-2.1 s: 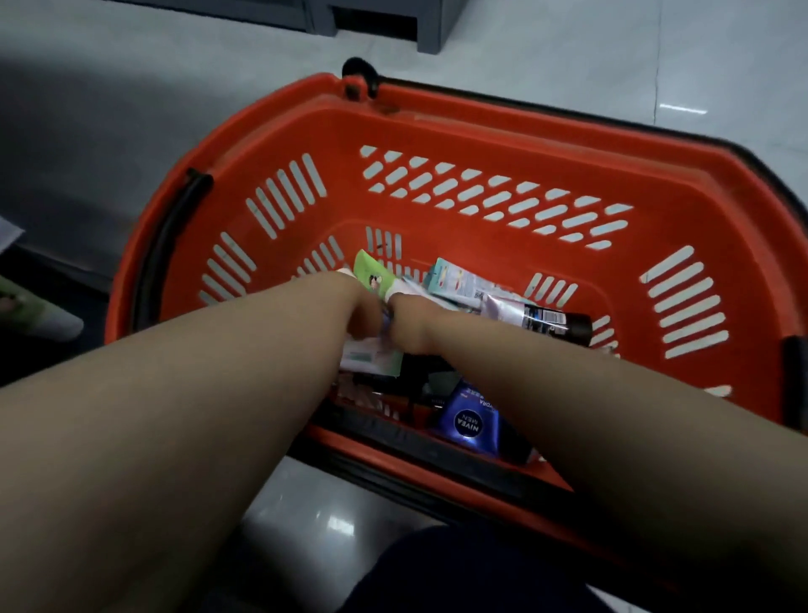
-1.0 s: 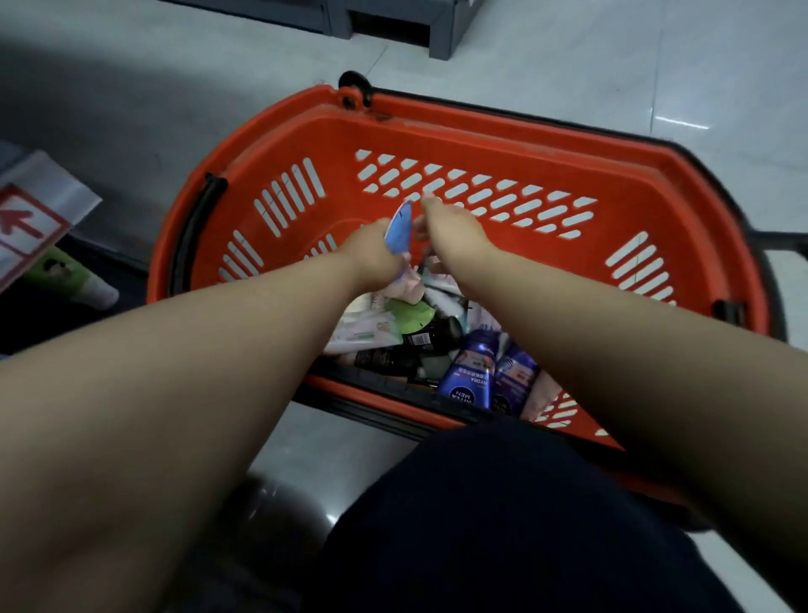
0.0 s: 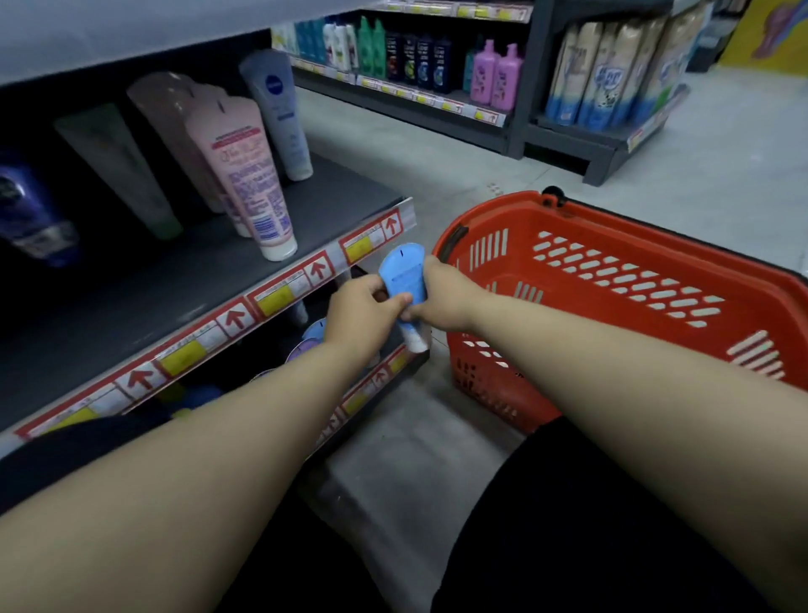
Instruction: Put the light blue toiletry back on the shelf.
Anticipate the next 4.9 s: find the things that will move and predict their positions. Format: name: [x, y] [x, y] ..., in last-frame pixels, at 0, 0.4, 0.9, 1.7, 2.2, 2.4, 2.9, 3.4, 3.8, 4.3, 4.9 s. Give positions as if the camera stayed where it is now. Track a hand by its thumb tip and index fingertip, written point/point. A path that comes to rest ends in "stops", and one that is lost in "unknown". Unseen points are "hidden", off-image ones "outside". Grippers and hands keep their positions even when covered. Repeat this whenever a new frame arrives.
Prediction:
bright blue tube with white cap: [405, 291] [416, 267] [410, 282] [394, 302] [395, 304] [394, 301] [393, 305] [371, 308] [357, 330] stops
pale blue tube with printed text: hidden [356, 310] [356, 310] [356, 310] [356, 310] [356, 310] [364, 317] [374, 343] [357, 346] [375, 317] [389, 252]
left hand: [407, 293]/[403, 289] [410, 280]/[406, 270] [413, 312]/[402, 287] [423, 326]/[386, 298] [421, 333]/[399, 311] [399, 332]/[401, 321] [353, 308]/[349, 311] [365, 326]/[358, 329] [348, 328]/[342, 332] [360, 272]/[362, 277] [384, 248]/[371, 229]
right hand: [398, 310]/[415, 273] [423, 286]/[427, 254] [411, 295]/[418, 278] [401, 303]/[398, 289] [403, 310]/[400, 294] [404, 313]/[409, 306] [408, 311]/[415, 281] [377, 290]/[369, 291] [362, 293]/[357, 284] [409, 298]/[371, 299] [396, 238]/[379, 212]

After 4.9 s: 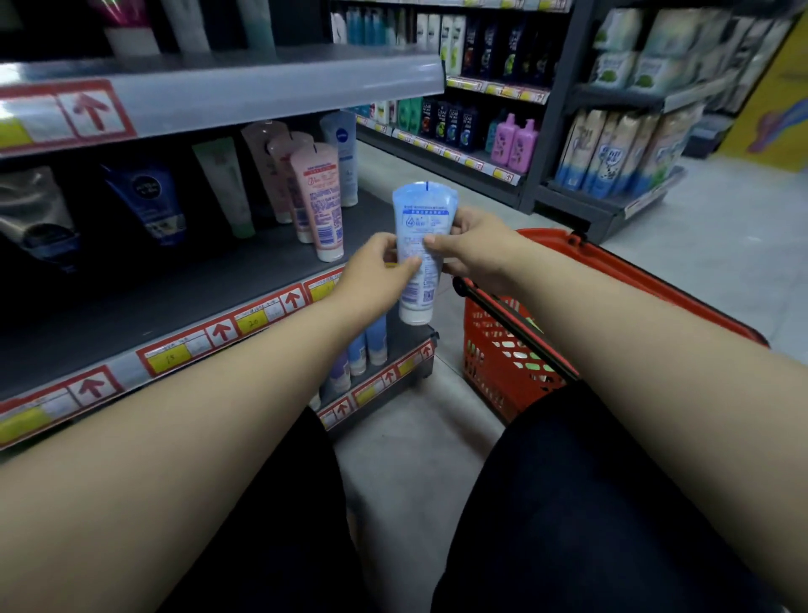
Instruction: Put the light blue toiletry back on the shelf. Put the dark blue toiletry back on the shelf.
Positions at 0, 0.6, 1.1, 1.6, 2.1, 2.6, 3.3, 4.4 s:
pale blue tube with printed text: [422, 250] [396, 66] outside outside outside [408, 156] [368, 163] hidden
left hand: [415, 252]/[407, 240] [397, 83]/[386, 60] outside outside [345, 10]/[348, 0] [399, 206]/[422, 161] [387, 224]/[388, 197] [562, 364]/[558, 362]
right hand: [424, 247]/[414, 229] [371, 147]/[389, 91] outside outside [354, 51]/outside [396, 202]/[412, 171] [384, 209]/[394, 187] [584, 385]/[577, 377]

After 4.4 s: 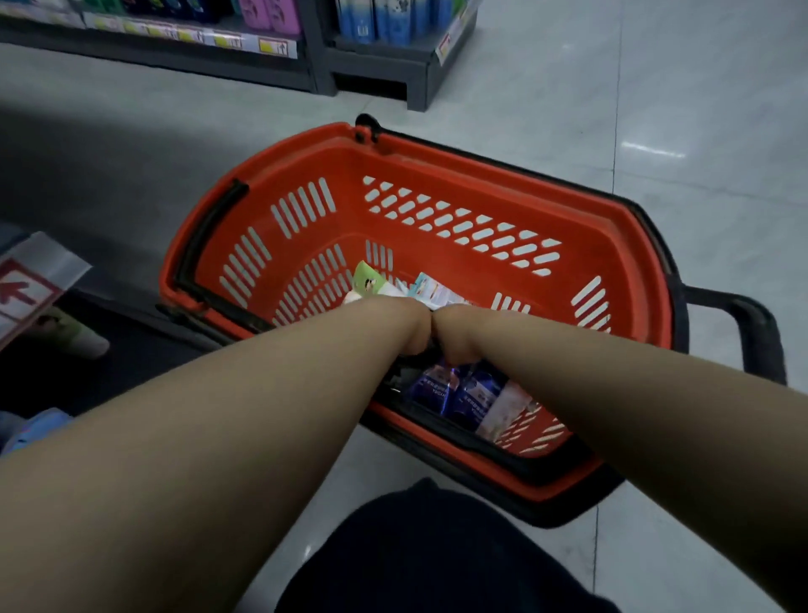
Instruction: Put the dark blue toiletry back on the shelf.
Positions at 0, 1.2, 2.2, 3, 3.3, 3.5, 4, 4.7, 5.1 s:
dark blue Nivea Men tube: [436, 383] [410, 310] hidden hidden hidden hidden hidden hidden hidden
red shopping basket: [429, 297] [429, 297] [429, 297] [429, 297] [429, 297] [429, 297] [436, 309] [417, 350] [407, 443]
left hand: [409, 345]/[406, 335] [433, 324]/[428, 312] unknown
right hand: [447, 359]/[438, 344] [401, 253]/[395, 288] unknown

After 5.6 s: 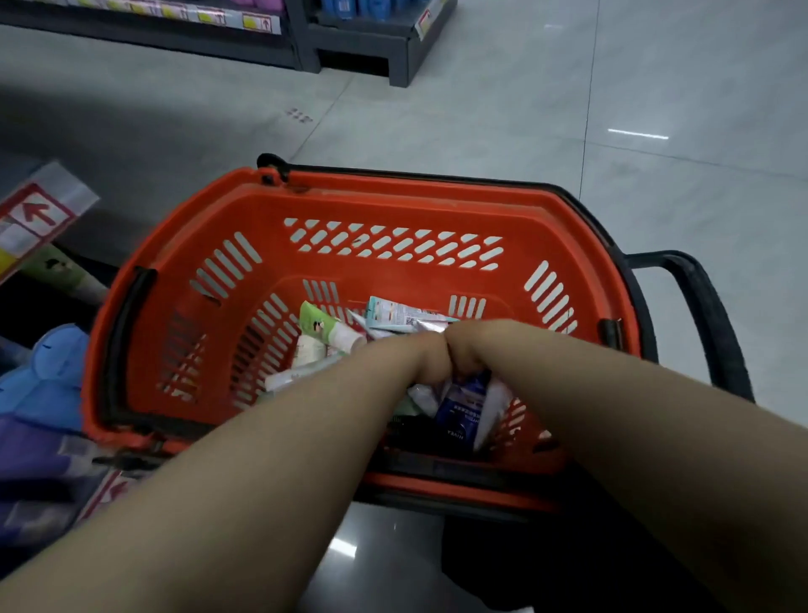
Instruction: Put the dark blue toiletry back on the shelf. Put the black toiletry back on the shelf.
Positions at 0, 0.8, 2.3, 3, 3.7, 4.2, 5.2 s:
dark blue Nivea Men tube: [463, 404] [361, 281] hidden hidden hidden hidden hidden
silver and black tube: [432, 326] [432, 326] [432, 326] [432, 326] [433, 344] [392, 302] hidden
left hand: [444, 382]/[439, 364] [393, 283]/[399, 287] outside [314, 297]/[320, 254] [425, 356]/[428, 351] [361, 302]/[333, 287] unknown
right hand: [454, 373]/[449, 357] [380, 340]/[386, 308] outside [373, 311]/[360, 247] [454, 354]/[441, 321] [401, 309]/[410, 294] unknown

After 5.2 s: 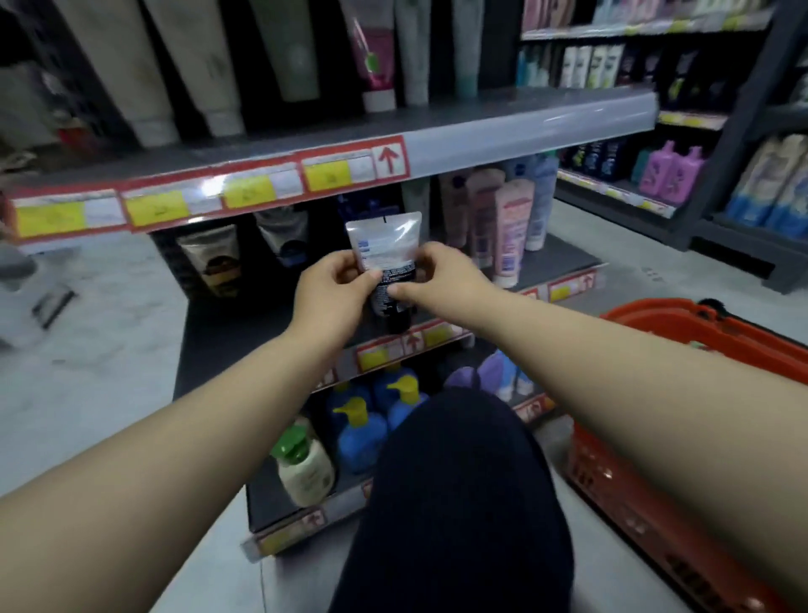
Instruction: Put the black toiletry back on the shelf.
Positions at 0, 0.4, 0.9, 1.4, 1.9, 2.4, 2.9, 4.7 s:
silver and black tube: [390, 268] [315, 282] [308, 273] [306, 261] stops
silver and black tube: [710, 496] [710, 496] [710, 496] [710, 496] [710, 496] [710, 496] [705, 487] [744, 481]
left hand: [376, 268]/[379, 255] [307, 293]/[307, 289] [296, 309]/[308, 307] [572, 317]/[586, 284] [778, 411]/[784, 381] [722, 459]/[710, 459] [670, 478]/[650, 482] [738, 486]/[712, 493]
right hand: [385, 287]/[399, 262] [320, 299]/[332, 278] [333, 296]/[344, 264] [609, 339]/[606, 286] outside [737, 480]/[727, 468] [712, 507]/[724, 505] [735, 469]/[726, 482]

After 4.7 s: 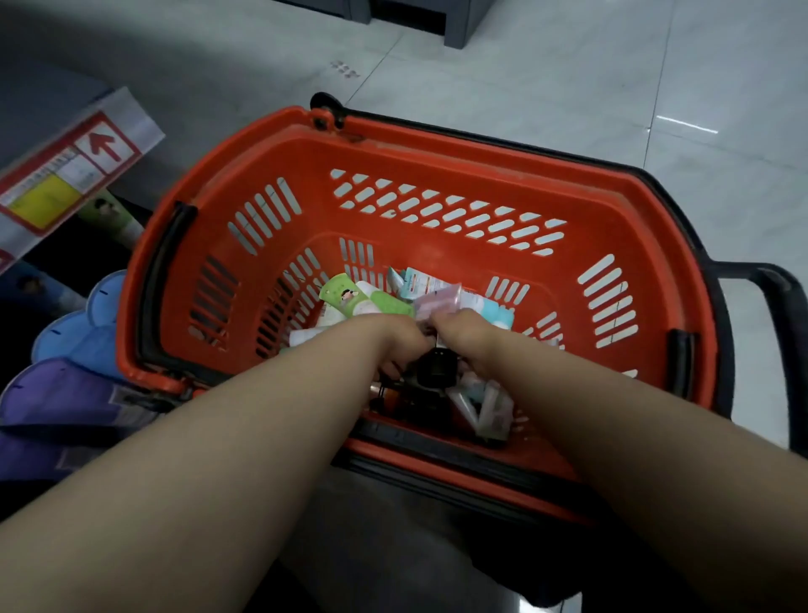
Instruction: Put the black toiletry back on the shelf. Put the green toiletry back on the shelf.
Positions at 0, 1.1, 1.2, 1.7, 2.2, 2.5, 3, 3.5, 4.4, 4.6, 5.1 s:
silver and black tube: [437, 335] [88, 275] outside hidden hidden hidden hidden hidden hidden hidden hidden
left hand: [436, 340]/[419, 358] [77, 313]/[100, 265] outside unknown
right hand: [432, 317]/[430, 334] [168, 290]/[161, 236] [54, 296]/[47, 239] unknown

